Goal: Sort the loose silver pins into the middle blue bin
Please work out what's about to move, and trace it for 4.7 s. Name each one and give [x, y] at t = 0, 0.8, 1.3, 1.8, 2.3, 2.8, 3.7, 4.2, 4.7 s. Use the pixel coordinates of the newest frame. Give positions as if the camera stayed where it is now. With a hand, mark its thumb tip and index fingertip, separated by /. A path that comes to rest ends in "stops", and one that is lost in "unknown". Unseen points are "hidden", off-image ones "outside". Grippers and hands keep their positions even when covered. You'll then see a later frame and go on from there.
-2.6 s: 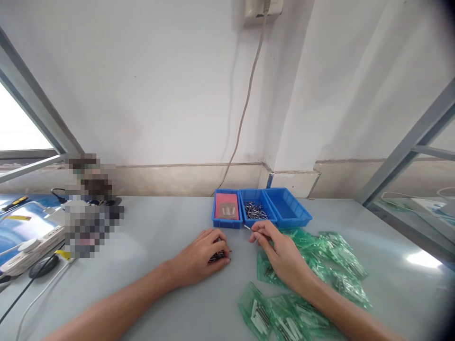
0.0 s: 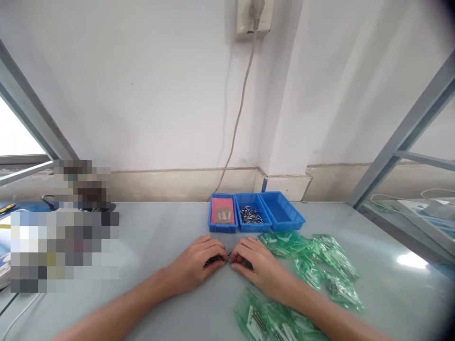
silver pin: [230, 261] [236, 241] [240, 232] [244, 230] [250, 236] [247, 230] [247, 234] hidden hidden
left hand: [224, 262]/[226, 263] [222, 260]/[224, 261] [222, 261]/[233, 259] [222, 260]/[223, 258] [222, 260]/[224, 259] [221, 259]/[224, 258] [219, 259]/[216, 256] [222, 259]/[224, 259] [221, 258]/[220, 256]
right hand: [235, 264]/[235, 266] [247, 248]/[250, 252] [249, 235]/[243, 235] [250, 234]/[247, 236] [248, 236]/[253, 240] [250, 233]/[245, 238] [248, 234]/[246, 237] [236, 270]/[226, 265] [237, 266]/[229, 266]

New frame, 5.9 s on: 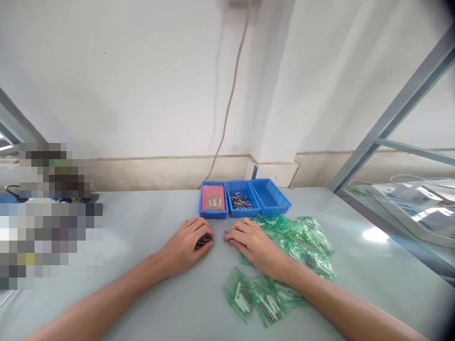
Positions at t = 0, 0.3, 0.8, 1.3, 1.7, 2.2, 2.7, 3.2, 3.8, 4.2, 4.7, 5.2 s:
silver pin: [227, 235] [228, 239] [232, 228] [239, 220] [235, 222] [236, 229] [237, 214] [236, 222] [240, 212] [235, 221] [238, 213] [238, 211]
right hand: [233, 238]/[225, 242] [233, 237]/[231, 241] [236, 228]/[231, 229] [240, 220]/[241, 228] [241, 222]/[238, 228] [237, 228]/[240, 232] [240, 217]/[235, 222] [240, 222]/[241, 225] [241, 215]/[239, 219] [241, 223]/[241, 226] [243, 214]/[238, 220] [240, 216]/[241, 218]

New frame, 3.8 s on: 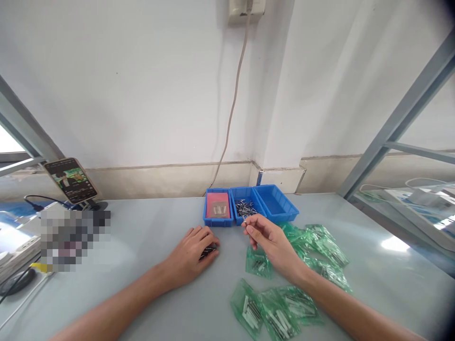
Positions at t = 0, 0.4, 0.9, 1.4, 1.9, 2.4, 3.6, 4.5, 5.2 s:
silver pin: [245, 220] [240, 230] [243, 221] [244, 219] [239, 225] [244, 226] hidden hidden hidden
right hand: [247, 224]/[244, 227] [247, 231]/[247, 235] [248, 223]/[244, 229] [245, 224]/[247, 226] [244, 227]/[247, 234] [245, 225]/[242, 229] [234, 264]/[221, 262] [233, 257]/[231, 261] [230, 263]/[230, 263]

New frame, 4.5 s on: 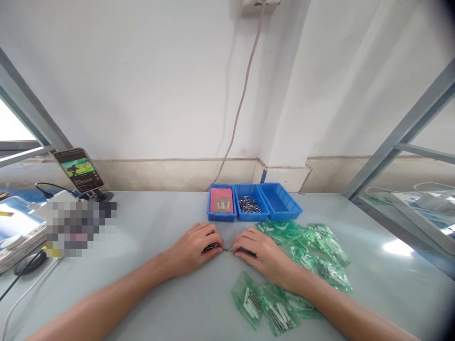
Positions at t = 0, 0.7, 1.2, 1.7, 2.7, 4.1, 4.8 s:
silver pin: [228, 249] [227, 252] [229, 248] [228, 253] [227, 246] [234, 243] [238, 232]
right hand: [236, 252]/[233, 255] [232, 257]/[233, 257] [238, 247]/[233, 250] [237, 251]/[231, 256] [239, 244]/[234, 249] [244, 243]/[240, 246] [249, 229]/[239, 232]

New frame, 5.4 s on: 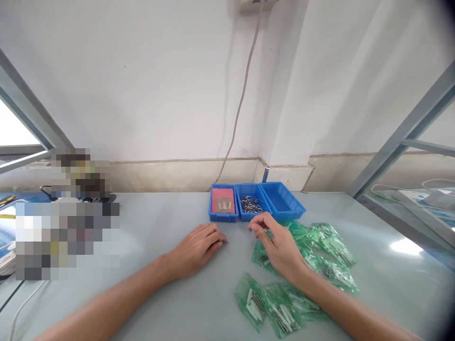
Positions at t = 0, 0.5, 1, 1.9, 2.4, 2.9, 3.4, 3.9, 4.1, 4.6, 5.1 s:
silver pin: [251, 228] [250, 222] [248, 223] [247, 225] [247, 225] [248, 224] [247, 231] [252, 219] [250, 227] [246, 227] [255, 216]
left hand: [220, 242]/[225, 244] [218, 242]/[218, 246] [218, 245]/[217, 247] [219, 244]/[212, 250] [218, 242]/[211, 248] [220, 243]/[211, 247] [221, 243]/[211, 247] [221, 242]/[215, 245] stops
right hand: [254, 223]/[253, 230] [255, 224]/[249, 226] [254, 224]/[248, 226] [253, 225]/[249, 231] [252, 226]/[249, 230] [253, 225]/[250, 231] [250, 230]/[251, 234] [255, 221]/[250, 225] [250, 226]/[252, 230] [250, 225]/[247, 236] [256, 210]/[256, 223]

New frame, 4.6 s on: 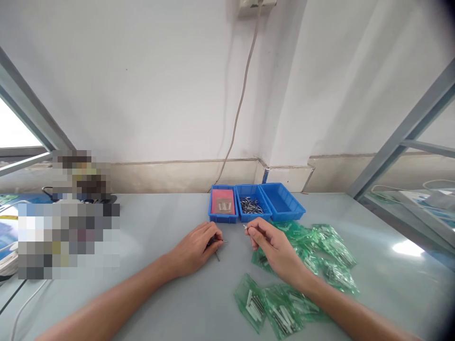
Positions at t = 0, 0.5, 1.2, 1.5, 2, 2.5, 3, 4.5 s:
bunch of silver pins: [212, 242] [211, 243] [215, 251] [215, 252] [213, 247] [213, 249] [213, 247] [216, 246]
silver pin: [246, 227] [255, 216] hidden hidden hidden hidden hidden hidden
silver pin: hidden hidden [226, 248] [225, 248] [236, 247] [247, 240] [249, 227] [251, 228]
right hand: [250, 226]/[247, 236] [256, 211]/[257, 223] [235, 257]/[223, 259] [235, 255]/[223, 259] [242, 241]/[249, 247] [247, 237]/[250, 240] [250, 228]/[247, 227] [252, 231]/[243, 231]

